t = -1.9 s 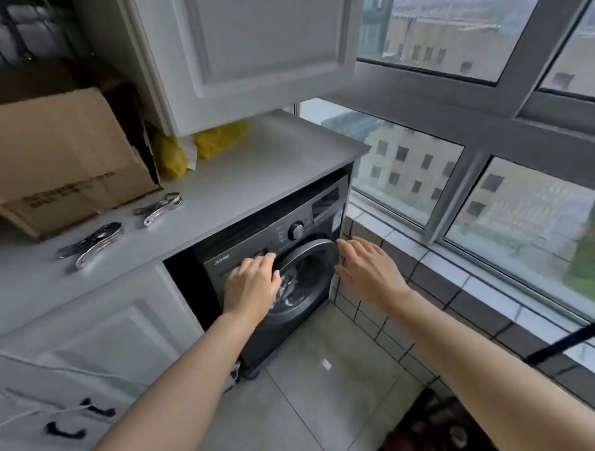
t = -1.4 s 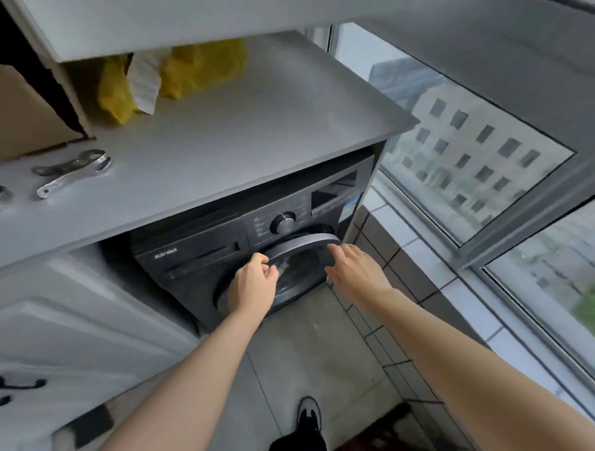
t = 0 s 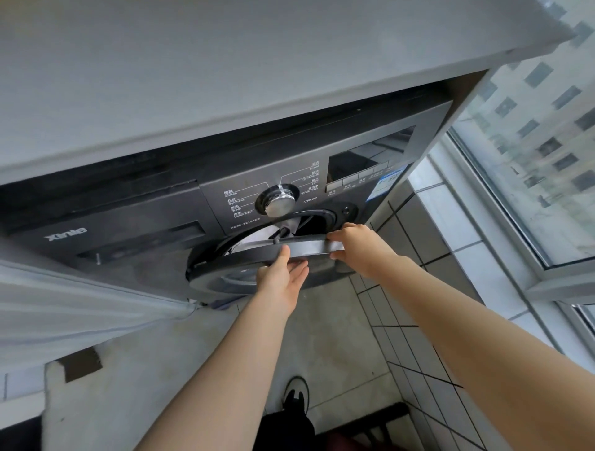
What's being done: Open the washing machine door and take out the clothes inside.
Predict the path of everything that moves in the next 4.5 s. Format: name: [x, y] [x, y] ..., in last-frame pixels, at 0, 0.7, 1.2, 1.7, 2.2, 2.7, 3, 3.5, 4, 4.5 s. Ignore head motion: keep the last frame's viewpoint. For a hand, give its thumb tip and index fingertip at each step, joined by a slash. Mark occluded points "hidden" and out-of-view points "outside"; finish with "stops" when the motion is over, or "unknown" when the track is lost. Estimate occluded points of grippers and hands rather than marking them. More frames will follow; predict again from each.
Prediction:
round washing machine door: [268, 267] [273, 342] [229, 370] [182, 373] [164, 376] [152, 361] stops
left hand: [291, 247]/[294, 255] [254, 350]/[258, 352] [179, 416]/[176, 402] outside/[102, 419] [67, 448]/[64, 403] [215, 340]/[220, 310] [244, 309]/[252, 284] [246, 259]/[250, 239] [238, 260]/[241, 246] [251, 290]/[260, 284]
right hand: [332, 253]/[326, 233] [289, 406]/[308, 398] outside/[205, 447] outside [147, 449]/[153, 427] [280, 346]/[280, 335] [304, 298]/[302, 292] [277, 252]/[282, 229] [267, 242]/[276, 229] [289, 271]/[285, 271]

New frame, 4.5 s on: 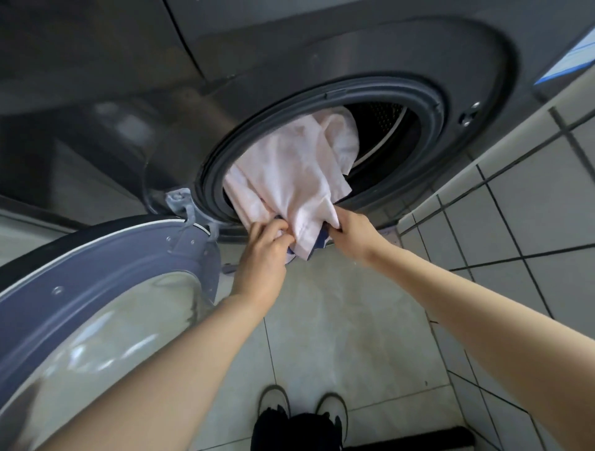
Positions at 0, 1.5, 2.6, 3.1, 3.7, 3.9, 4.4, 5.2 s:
pale pink cloth with navy trim: [293, 181] [283, 216] [285, 228] [281, 243] [287, 243] [296, 245] [287, 249] [283, 272]
left hand: [272, 252]/[287, 245] [286, 251]/[261, 234] [284, 244]/[277, 245] [286, 282]/[269, 264] [261, 279]/[266, 276] [266, 278]/[271, 270] [294, 287]/[266, 258] [308, 354]/[309, 328]
right hand: [335, 228]/[328, 228] [316, 265]/[310, 259] [331, 317]/[299, 303] [331, 213]/[330, 234] [358, 211]/[352, 225] [374, 211]/[364, 216] [329, 306]/[315, 307] [275, 280]/[291, 243]

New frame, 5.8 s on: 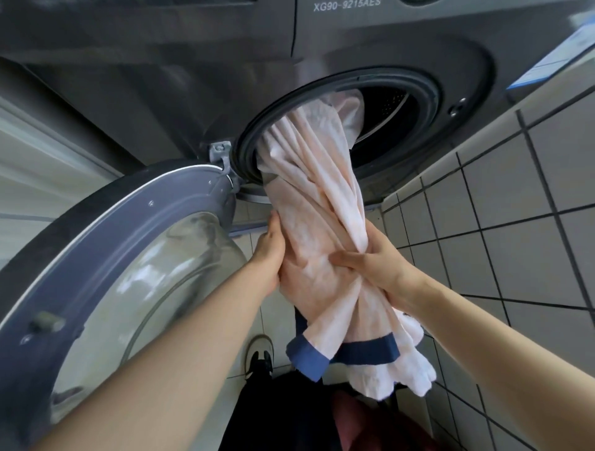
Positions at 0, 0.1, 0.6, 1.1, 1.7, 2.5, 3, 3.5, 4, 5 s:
pale pink cloth with navy trim: [324, 242] [326, 240] [307, 232] [297, 254] [269, 263] [276, 279] [270, 296] [246, 305] [247, 291] [264, 285]
left hand: [275, 206]/[295, 226] [283, 204]/[303, 224] [329, 236]/[295, 222] [313, 288]/[297, 269] [251, 322]/[231, 279] [220, 359]/[226, 332] [217, 361]/[223, 319] [234, 341]/[224, 294] [212, 353]/[200, 310] [205, 335]/[238, 285]
right hand: [329, 258]/[335, 218] [340, 258]/[347, 213] [316, 294]/[311, 249] [323, 228]/[259, 217] [292, 234]/[282, 235] [327, 253]/[295, 236] [290, 281]/[274, 293] [247, 334]/[224, 297] [268, 286]/[219, 259] [318, 251]/[264, 244]

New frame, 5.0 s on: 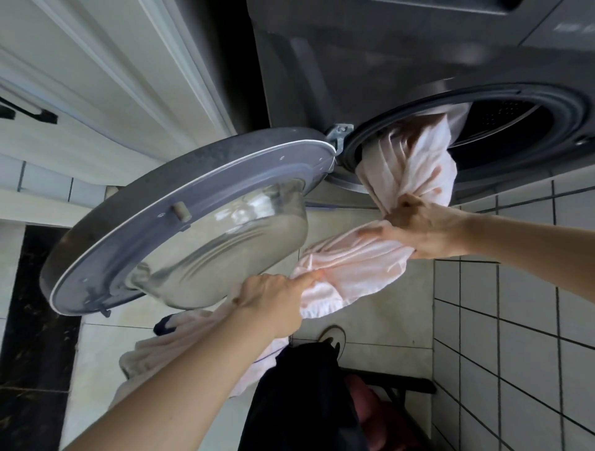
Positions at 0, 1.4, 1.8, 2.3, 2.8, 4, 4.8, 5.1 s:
pale pink cloth with navy trim: [349, 265] [339, 260] [330, 259] [348, 253] [359, 240] [345, 269] [344, 233] [363, 244]
left hand: [290, 295]/[326, 259] [303, 324]/[303, 273] [294, 308]/[289, 272] [297, 329]/[288, 257] [393, 290]/[352, 194] [298, 313]/[314, 286] [293, 274]/[299, 228] [319, 274]/[354, 241]
right hand: [401, 246]/[357, 227] [373, 267]/[336, 216] [367, 262]/[322, 217] [409, 206]/[397, 196] [394, 235]/[387, 210] [376, 247]/[332, 212] [411, 208]/[400, 193] [413, 203]/[397, 174]

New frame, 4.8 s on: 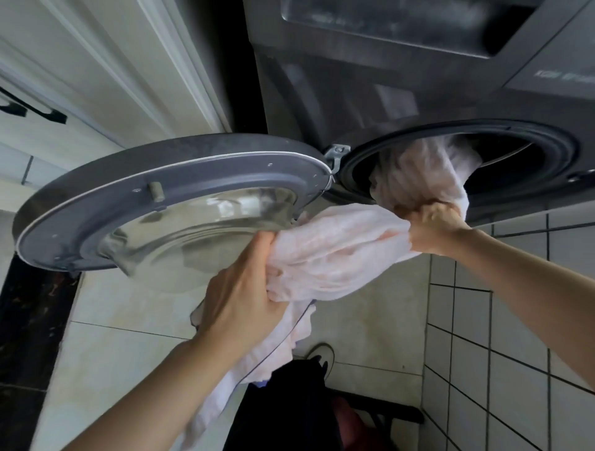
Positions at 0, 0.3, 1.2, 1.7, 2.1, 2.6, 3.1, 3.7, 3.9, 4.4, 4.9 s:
pale pink cloth with navy trim: [335, 251] [353, 264] [331, 273] [339, 272] [334, 265] [320, 268] [326, 262] [324, 272] [333, 274] [329, 340] hidden
left hand: [278, 288]/[286, 243] [305, 290]/[342, 260] [358, 342]/[340, 234] [316, 293]/[303, 257] [299, 306]/[287, 273] [284, 304]/[274, 273] [282, 300]/[271, 273] [248, 341]/[235, 297] [239, 337]/[221, 299] [164, 398]/[142, 279] unknown
right hand: [404, 231]/[395, 215] [406, 226]/[392, 196] [361, 288]/[346, 252] [351, 305]/[339, 228] [360, 267]/[324, 207] [350, 238]/[335, 225] [384, 232]/[380, 231] [421, 248]/[417, 234] [438, 251]/[432, 220] [559, 326]/[475, 274] unknown

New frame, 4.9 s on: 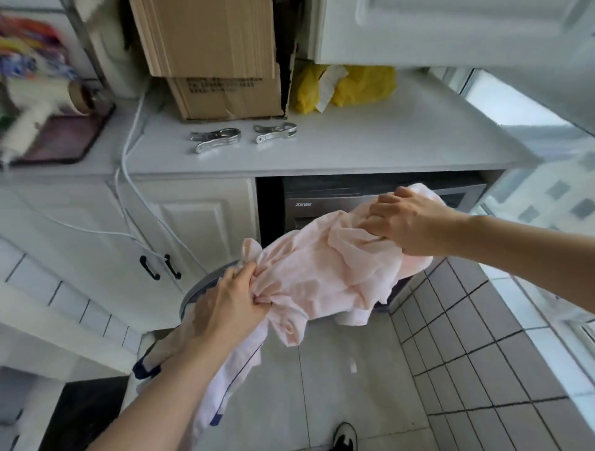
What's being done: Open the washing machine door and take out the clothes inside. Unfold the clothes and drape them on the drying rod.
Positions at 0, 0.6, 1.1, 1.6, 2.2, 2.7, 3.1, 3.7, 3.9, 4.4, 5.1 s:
pale pink cloth with navy trim: [321, 270] [360, 218] [478, 74] outside outside hidden hidden hidden hidden hidden hidden
left hand: [266, 295]/[255, 273] [258, 218]/[248, 162] [314, 74]/outside outside outside unknown
right hand: [395, 238]/[364, 231] [474, 121]/[443, 122] outside outside unknown

